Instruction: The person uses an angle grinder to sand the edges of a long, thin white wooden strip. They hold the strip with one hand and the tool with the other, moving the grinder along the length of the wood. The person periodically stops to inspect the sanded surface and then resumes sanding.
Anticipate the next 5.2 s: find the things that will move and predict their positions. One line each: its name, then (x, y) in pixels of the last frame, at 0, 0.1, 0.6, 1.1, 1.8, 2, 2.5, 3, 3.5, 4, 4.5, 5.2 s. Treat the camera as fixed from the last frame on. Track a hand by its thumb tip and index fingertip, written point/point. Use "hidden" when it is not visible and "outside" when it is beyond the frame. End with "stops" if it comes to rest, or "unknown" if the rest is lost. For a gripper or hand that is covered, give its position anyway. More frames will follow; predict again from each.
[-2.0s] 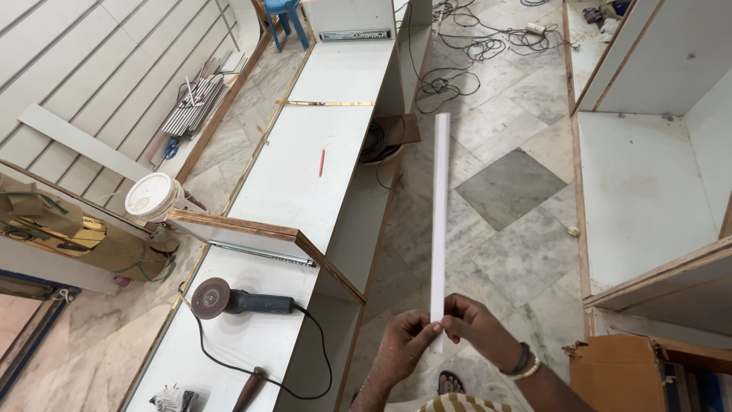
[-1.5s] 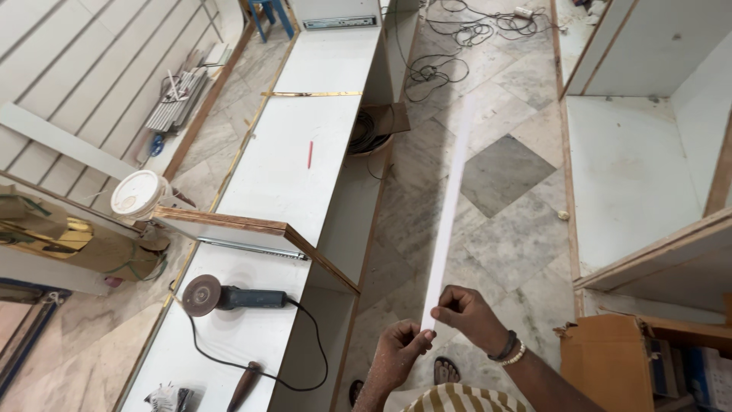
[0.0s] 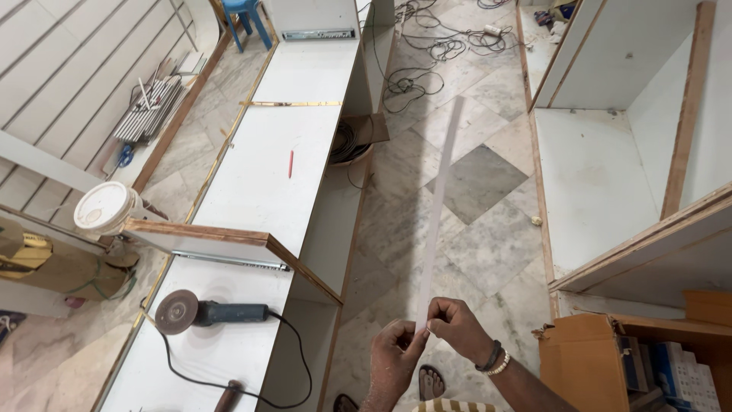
long thin white strip: (438, 214) (425, 219) (443, 224) (387, 214) (369, 236) (366, 239) (396, 242) (385, 253) (373, 285) (401, 288) (272, 386) outside
blue angle grinder: (212, 312) (212, 312) (212, 312) (212, 312) (212, 312) (212, 312) (212, 312) (212, 312) (212, 312) (212, 312) (212, 312) (232, 327)
left hand: (425, 332)/(420, 338) (424, 331)/(421, 339) (415, 314)/(420, 319) (399, 313)/(400, 310) (414, 314)/(413, 317) (401, 304)/(408, 297) (409, 304)/(420, 306) (402, 301)/(408, 301) (347, 346)/(345, 346) (385, 353)/(374, 337) (224, 383)/(233, 374) outside
right hand: (429, 323)/(432, 325) (428, 322)/(432, 324) (443, 286)/(452, 277) (450, 293)/(456, 292) (418, 303)/(415, 307) (424, 318)/(415, 327) (428, 324)/(414, 322) (420, 327)/(421, 327) (413, 275)/(406, 263) (385, 306)/(375, 300) (320, 357)/(314, 349) (247, 342)/(258, 318)

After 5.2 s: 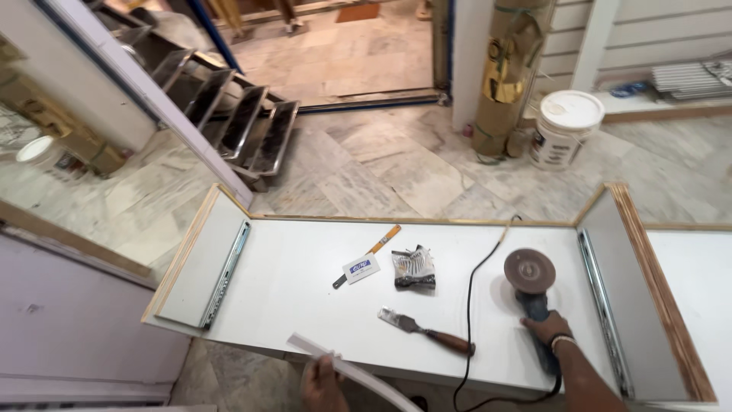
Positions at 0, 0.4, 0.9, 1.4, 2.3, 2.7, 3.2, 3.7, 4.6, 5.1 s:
long thin white strip: (383, 389) outside outside outside outside outside outside outside outside outside
blue angle grinder: (534, 304) (542, 322) outside outside outside outside outside outside outside outside
left hand: (319, 352)/(327, 351) (337, 406)/(342, 408) outside outside outside outside outside outside (632, 386)/(618, 383) outside
right hand: (514, 316)/(539, 315) (517, 328)/(522, 330) outside outside outside outside outside outside outside outside

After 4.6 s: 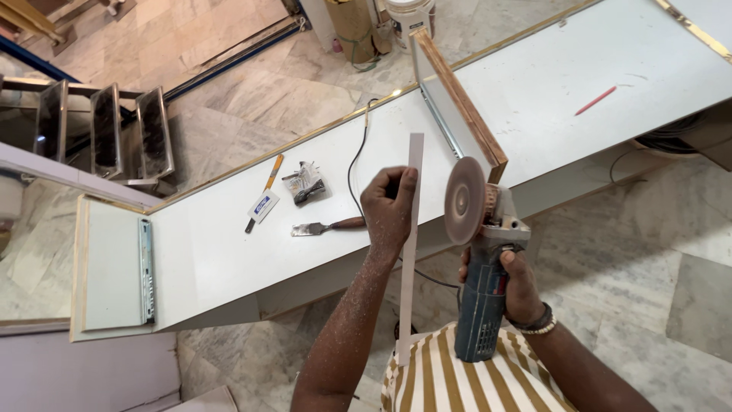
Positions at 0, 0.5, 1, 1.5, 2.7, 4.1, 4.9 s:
blue angle grinder: (485, 257) (482, 257) (481, 256) (478, 258) (472, 264) (472, 263) (464, 266)
left hand: (412, 172)/(411, 178) (414, 200)/(414, 201) (423, 205)/(423, 206) (424, 202)/(425, 202) (391, 187)/(391, 186) (421, 205)/(418, 202) (403, 192)/(403, 193)
right hand: (509, 254)/(474, 241) (504, 251)/(468, 240) (500, 252)/(465, 242) (495, 255)/(460, 245) (490, 260)/(456, 249) (488, 261)/(456, 252) (476, 258)/(448, 253)

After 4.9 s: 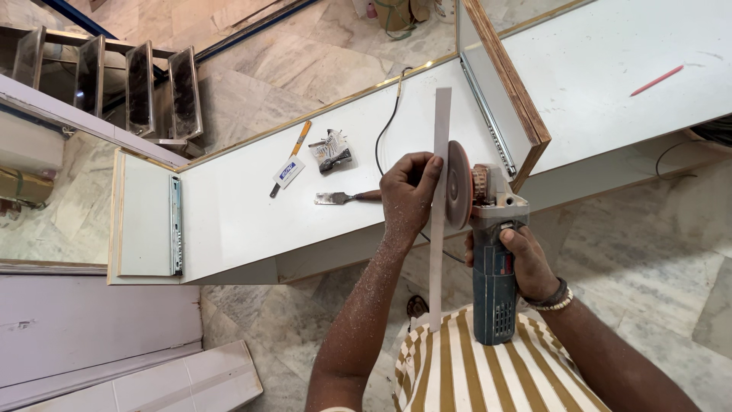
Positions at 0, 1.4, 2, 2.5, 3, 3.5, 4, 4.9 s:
long thin white strip: (438, 212) (438, 212) (434, 201) (428, 208) (436, 198) (438, 195) (436, 190) (432, 207)
left hand: (437, 159)/(436, 161) (434, 186)/(433, 185) (430, 170)/(430, 169) (420, 186)/(422, 192) (433, 190)/(431, 189) (435, 190)/(434, 189) (433, 183)/(431, 182) (427, 205)/(427, 204)

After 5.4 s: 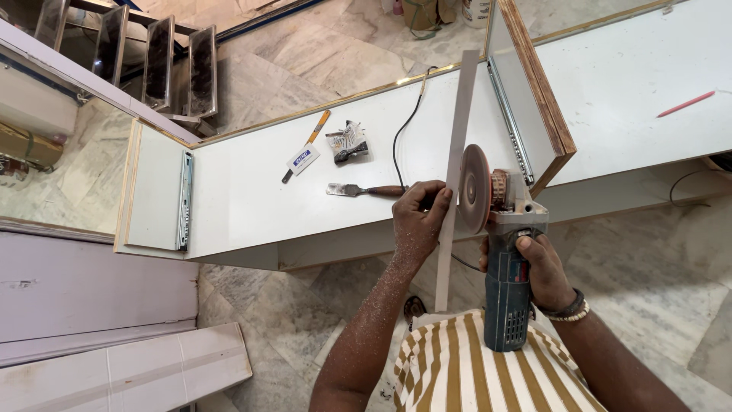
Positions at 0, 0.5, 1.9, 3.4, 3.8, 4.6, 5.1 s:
long thin white strip: (453, 187) (456, 175) (430, 192) (447, 149) (447, 142) (425, 210) (435, 149)
left hand: (447, 190)/(447, 188) (451, 179)/(450, 177) (428, 208)/(427, 208) (442, 170)/(441, 167) (441, 167)/(440, 164) (428, 243)/(426, 241) (430, 199)/(429, 197)
right hand: (524, 241)/(490, 229) (520, 243)/(488, 235) (523, 241)/(489, 231) (511, 244)/(481, 240) (509, 246)/(480, 243) (520, 243)/(487, 235) (509, 244)/(480, 241)

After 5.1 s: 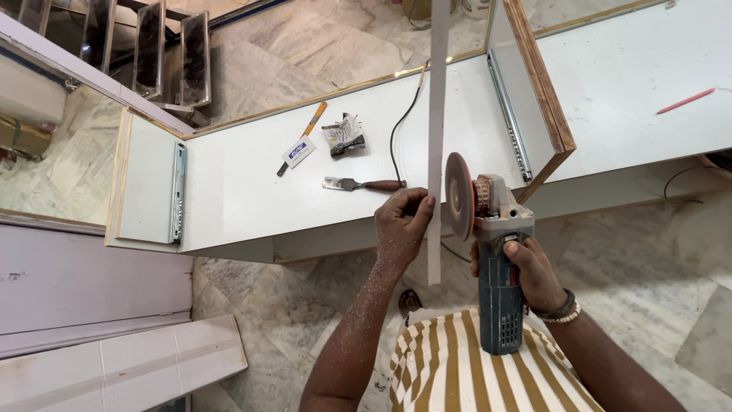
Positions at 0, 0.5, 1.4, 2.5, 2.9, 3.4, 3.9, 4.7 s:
long thin white strip: (436, 147) (441, 128) (444, 112) (399, 171) (431, 101) (446, 96) (445, 93) (421, 236)
left hand: (430, 198)/(429, 196) (435, 179)/(433, 177) (437, 161)/(435, 160) (413, 231)/(412, 229) (430, 178)/(427, 175) (436, 170)/(433, 166) (435, 164)/(433, 161) (425, 270)/(426, 268)
right hand: (509, 246)/(479, 241) (506, 247)/(479, 241) (503, 247)/(476, 242) (513, 240)/(481, 230) (505, 242)/(476, 236) (506, 241)/(477, 239) (505, 242)/(478, 238) (523, 236)/(492, 226)

